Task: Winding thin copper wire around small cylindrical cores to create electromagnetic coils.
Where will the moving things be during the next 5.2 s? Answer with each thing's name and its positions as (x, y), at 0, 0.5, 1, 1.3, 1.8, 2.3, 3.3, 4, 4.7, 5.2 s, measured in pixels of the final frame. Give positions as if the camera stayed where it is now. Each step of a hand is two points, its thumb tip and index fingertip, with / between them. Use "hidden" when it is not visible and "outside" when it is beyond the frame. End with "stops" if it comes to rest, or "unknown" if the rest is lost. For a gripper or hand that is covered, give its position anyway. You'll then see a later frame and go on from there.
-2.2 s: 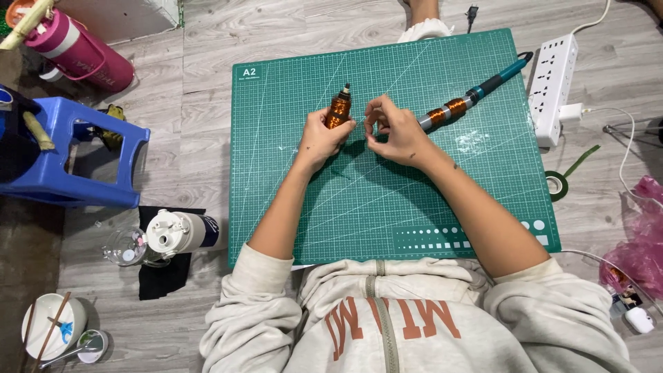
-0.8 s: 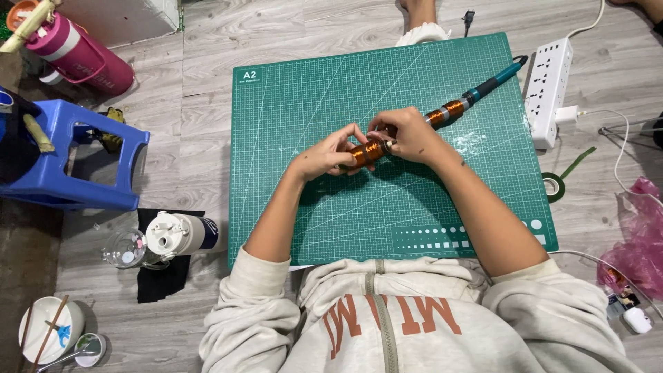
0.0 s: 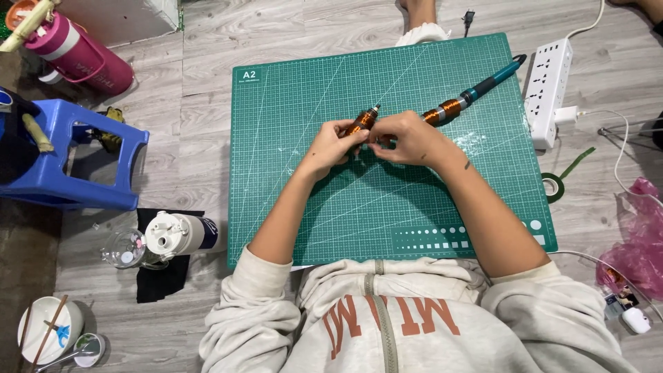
short copper-wound coil core: (359, 124) (345, 119) (274, 96) (194, 98) (183, 92) (285, 84) (361, 173) (344, 113) (351, 121) (357, 113)
long copper-wound rod with teal end: (464, 99) (459, 102) (463, 99) (476, 93) stops
left hand: (365, 135)/(364, 130) (354, 128)/(353, 123) (280, 98)/(281, 97) (193, 96)/(201, 98) (184, 92)/(190, 85) (293, 94)/(295, 77) (346, 177)/(352, 149) (340, 120)/(347, 116) (357, 141)/(353, 116) (348, 116)/(351, 107)
right hand: (373, 146)/(374, 144) (465, 113)/(451, 92) (458, 108)/(454, 93) (471, 103)/(468, 88) (470, 106)/(466, 77) (341, 121)/(335, 88) (367, 133)/(364, 134) (358, 136)/(356, 135) (361, 129)/(353, 121) (361, 128)/(358, 103)

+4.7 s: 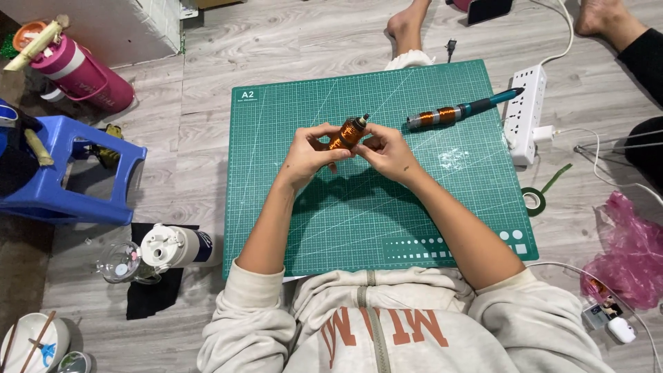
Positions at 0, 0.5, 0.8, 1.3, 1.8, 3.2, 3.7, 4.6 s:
short copper-wound coil core: (347, 136) (352, 128) (350, 129) (342, 152) (357, 175) (358, 162) (347, 133) (354, 136)
left hand: (352, 154)/(349, 131) (344, 131)/(347, 123) (353, 147)/(350, 120) (337, 165)/(336, 144) (350, 182)/(346, 169) (354, 167)/(352, 158) (336, 139)/(336, 127) (344, 140)/(338, 134)
right hand: (356, 143)/(349, 136) (356, 142)/(353, 119) (353, 140)/(355, 119) (351, 155)/(351, 150) (355, 151)/(357, 151) (360, 151)/(362, 149) (362, 147)/(361, 143) (365, 151)/(366, 148)

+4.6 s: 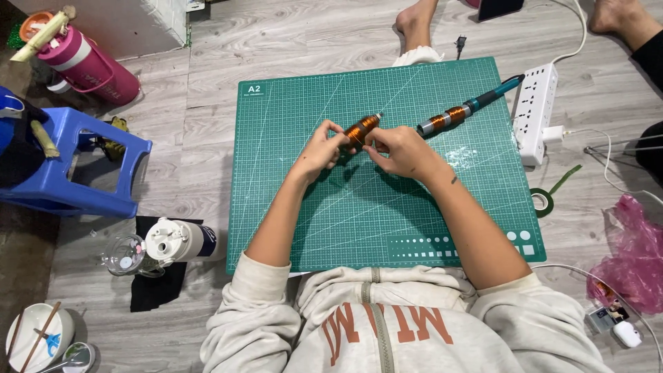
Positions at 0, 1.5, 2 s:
short copper-wound coil core: (358, 133) (363, 133) (364, 117)
left hand: (348, 137)/(342, 130) (356, 139)/(355, 126) (347, 128)/(356, 124)
right hand: (369, 148)/(370, 145) (368, 139)/(367, 136) (366, 137)/(357, 117)

